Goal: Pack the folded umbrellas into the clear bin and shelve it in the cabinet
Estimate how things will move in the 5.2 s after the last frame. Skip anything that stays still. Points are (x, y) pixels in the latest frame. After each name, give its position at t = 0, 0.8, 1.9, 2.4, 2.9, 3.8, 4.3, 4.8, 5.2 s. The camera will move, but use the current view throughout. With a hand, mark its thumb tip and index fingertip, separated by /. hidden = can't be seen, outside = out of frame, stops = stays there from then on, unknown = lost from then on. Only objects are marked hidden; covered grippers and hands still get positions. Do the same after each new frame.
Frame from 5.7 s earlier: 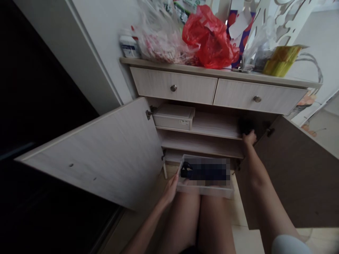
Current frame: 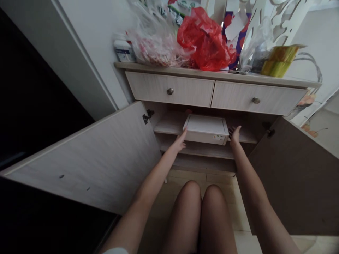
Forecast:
white storage box: (206, 129) (206, 120) (207, 119) (207, 119) (207, 119) hidden hidden hidden hidden
light wood cabinet door: (102, 159) (102, 159) (102, 159) (102, 159) (124, 163) (173, 140) stops
light wood cabinet door: (292, 180) (292, 180) (292, 180) (292, 180) (283, 179) (239, 148) (240, 144) (240, 143) (241, 146)
left hand: (188, 129)/(184, 131) (193, 123)/(190, 125) (186, 125)/(186, 127) unknown
right hand: (236, 126)/(228, 127) (223, 126)/(224, 127) (224, 127)/(225, 127) unknown

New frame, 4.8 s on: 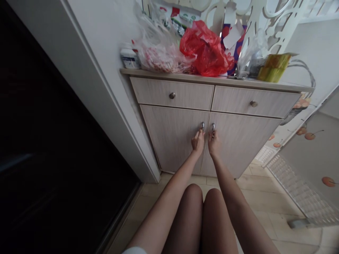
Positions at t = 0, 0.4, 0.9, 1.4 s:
left hand: (203, 133)/(203, 131) (201, 134)/(199, 130) (194, 145)/(193, 135) (204, 132)/(203, 129)
right hand: (211, 133)/(212, 132) (211, 134)/(217, 132) (221, 151)/(223, 137) (211, 130)/(212, 129)

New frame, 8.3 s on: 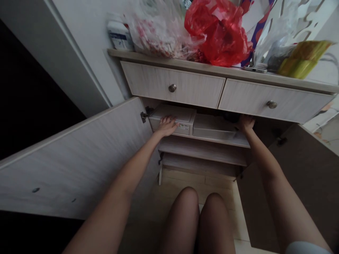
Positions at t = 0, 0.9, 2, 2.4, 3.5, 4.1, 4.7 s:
light wood cabinet door: (87, 162) (87, 162) (101, 163) (133, 161) (175, 141) stops
light wood cabinet door: (297, 189) (297, 189) (280, 184) (275, 182) (247, 153) stops
black folded umbrella: (233, 117) (252, 136) (252, 136) (252, 136) hidden hidden hidden
left hand: (178, 123)/(176, 118) (178, 123)/(175, 118) (30, 192)/(48, 177) (99, 199)/(99, 190) (207, 137)/(207, 136) (207, 133)/(208, 133) (207, 133)/(208, 133)
right hand: (230, 121)/(242, 114) (225, 132)/(225, 134) unknown

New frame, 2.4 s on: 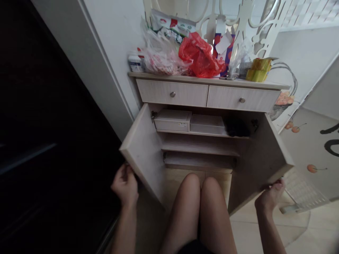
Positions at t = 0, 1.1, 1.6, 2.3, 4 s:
light wood cabinet door: (145, 152) (176, 136) (176, 136) (117, 150) (117, 150)
light wood cabinet door: (257, 161) (233, 140) (233, 139) (281, 163) (281, 163)
left hand: (129, 167)/(127, 164) (200, 130)/(200, 129) (200, 127)/(201, 128) (201, 128)/(201, 128) (201, 123)/(201, 126)
right hand: (276, 182)/(270, 171) (208, 130)/(207, 130) (207, 128)/(207, 129) (207, 128)/(207, 128) (208, 121)/(205, 127)

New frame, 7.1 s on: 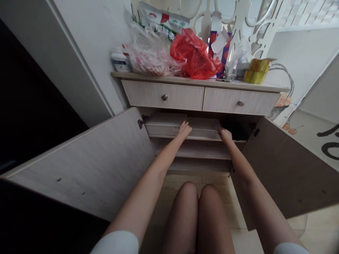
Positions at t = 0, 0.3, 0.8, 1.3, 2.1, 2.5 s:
clear plastic bin: (204, 129) (206, 133) (202, 178) (201, 186) stops
black folded umbrella: (235, 130) (235, 130) (235, 130) (235, 130) (232, 131) (224, 135)
left hand: (191, 129)/(193, 132) (188, 135)/(190, 138) (172, 191)/(181, 192) (177, 197)/(177, 186) (176, 186)/(179, 179) (177, 187)/(178, 179)
right hand: (219, 133)/(217, 132) (224, 138)/(223, 138) (231, 191)/(226, 191) (228, 203)/(224, 203) (228, 137)/(230, 135) (233, 140)/(234, 139)

